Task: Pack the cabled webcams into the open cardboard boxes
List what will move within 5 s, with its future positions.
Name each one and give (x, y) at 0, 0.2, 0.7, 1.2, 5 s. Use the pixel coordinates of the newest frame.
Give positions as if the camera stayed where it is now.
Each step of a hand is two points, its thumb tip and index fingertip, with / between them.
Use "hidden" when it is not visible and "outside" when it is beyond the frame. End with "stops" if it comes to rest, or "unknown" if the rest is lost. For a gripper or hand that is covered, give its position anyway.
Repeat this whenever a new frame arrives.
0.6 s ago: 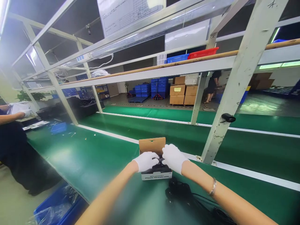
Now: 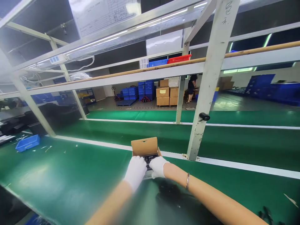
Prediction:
white cardboard box with brown lid: (147, 159) (158, 140) (175, 137) stops
black cabled webcam: (149, 162) (157, 143) (177, 140) (177, 140) hidden
black cabled webcam: hidden hidden (169, 191) (171, 168) (176, 192)
left hand: (145, 168)/(144, 169) (145, 178)/(148, 178) (160, 216)/(163, 211) (168, 200)/(171, 197) (81, 186)/(76, 176)
right hand: (154, 177)/(154, 168) (159, 154)/(161, 150) (174, 183)/(181, 184) (183, 156)/(182, 164) (172, 199)/(169, 182)

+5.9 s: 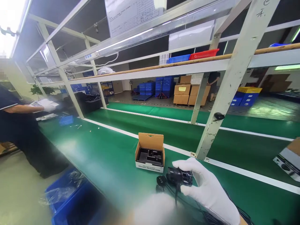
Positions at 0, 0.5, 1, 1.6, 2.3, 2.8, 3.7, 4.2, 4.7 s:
white cardboard box with brown lid: (150, 154) (150, 154) (150, 154) (150, 154) (150, 154) (150, 154) (148, 154) (172, 133) (244, 153)
black cabled webcam: (180, 177) (146, 147) (138, 142) (128, 136) (141, 141) (142, 146) (142, 151) (171, 134) (243, 156)
right hand: (182, 182)/(177, 166) (160, 148)/(157, 148) (157, 153)/(156, 154) (156, 151)/(149, 143) (155, 145)/(158, 145) (157, 163)/(157, 159) (154, 165)/(153, 161) (171, 147)/(173, 144) (182, 179)/(189, 183)

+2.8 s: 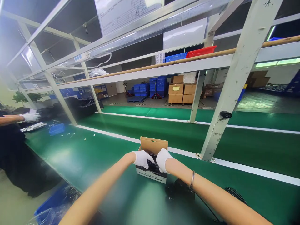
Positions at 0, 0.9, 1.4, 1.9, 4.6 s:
white cardboard box with brown lid: (153, 162) (156, 165) (177, 137) (275, 158) (275, 158)
black cabled webcam: (154, 164) (155, 169) (178, 139) (287, 167) (287, 167)
black cabled webcam: hidden hidden (184, 184) (185, 185) (182, 203)
left hand: (147, 168)/(155, 164) (145, 170)/(152, 171) (144, 171)/(149, 168) (177, 222)/(185, 219) (192, 199)/(175, 184)
right hand: (163, 170)/(162, 166) (159, 173)/(158, 168) (174, 150)/(176, 146) (192, 187)/(199, 189) (195, 209)/(182, 200)

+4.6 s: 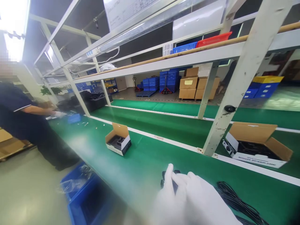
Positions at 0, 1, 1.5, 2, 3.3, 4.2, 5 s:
white cardboard box with brown lid: (118, 140) (118, 140) (118, 140) (118, 140) (157, 148) (174, 125) (224, 132)
black cabled webcam: (171, 181) (150, 175) (157, 148) (152, 149) (155, 147) (171, 127) (223, 135)
black cabled webcam: hidden hidden (172, 176) (172, 176) (172, 176) (172, 176) (180, 173)
right hand: (183, 189)/(173, 180) (175, 182)/(172, 166) (167, 146)/(165, 145) (158, 151)/(158, 150) (166, 158)/(165, 159) (170, 134)/(172, 132) (187, 168)/(189, 173)

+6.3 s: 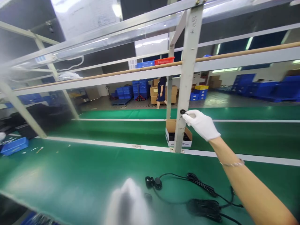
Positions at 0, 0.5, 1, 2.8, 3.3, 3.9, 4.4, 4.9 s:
black cabled webcam: (126, 205) (148, 198) (151, 201) (137, 143) (134, 154) (133, 155) (131, 164) (131, 166)
round black lens cap: (190, 116) (146, 196) (147, 201) (134, 144) hidden hidden hidden hidden
left hand: (138, 183)/(152, 182) (142, 175)/(153, 187) (142, 182)/(158, 189) unknown
right hand: (182, 118)/(184, 118) (151, 202)/(153, 200) (156, 209)/(151, 206) (140, 146)/(137, 142) (136, 151)/(136, 151) (136, 155)/(137, 154) (130, 159)/(130, 156) (126, 153)/(125, 152)

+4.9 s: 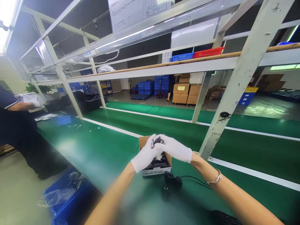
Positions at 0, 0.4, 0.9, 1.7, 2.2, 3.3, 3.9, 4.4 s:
white cardboard box with brown lid: (156, 159) (156, 159) (156, 156) (159, 147) (181, 131) (217, 142) stops
black cabled webcam: (159, 159) (160, 157) (156, 159) (159, 150) (180, 135) (220, 146) stops
black cabled webcam: (172, 181) (172, 181) (172, 181) (172, 181) (172, 181) hidden (167, 185) (167, 180)
round black lens cap: (225, 114) (225, 114) (225, 114) (225, 114) (225, 114) (223, 115) (167, 185) (165, 178)
left hand: (159, 146)/(156, 135) (160, 156)/(162, 153) (149, 167)/(148, 165) (151, 160)/(152, 159) (153, 184)/(158, 180) unknown
right hand: (155, 145)/(153, 145) (163, 151)/(162, 151) (161, 164)/(163, 163) (161, 163)/(163, 157) (174, 148)/(177, 149) (220, 115)/(222, 115) (170, 196)/(170, 191) (172, 183)/(171, 184)

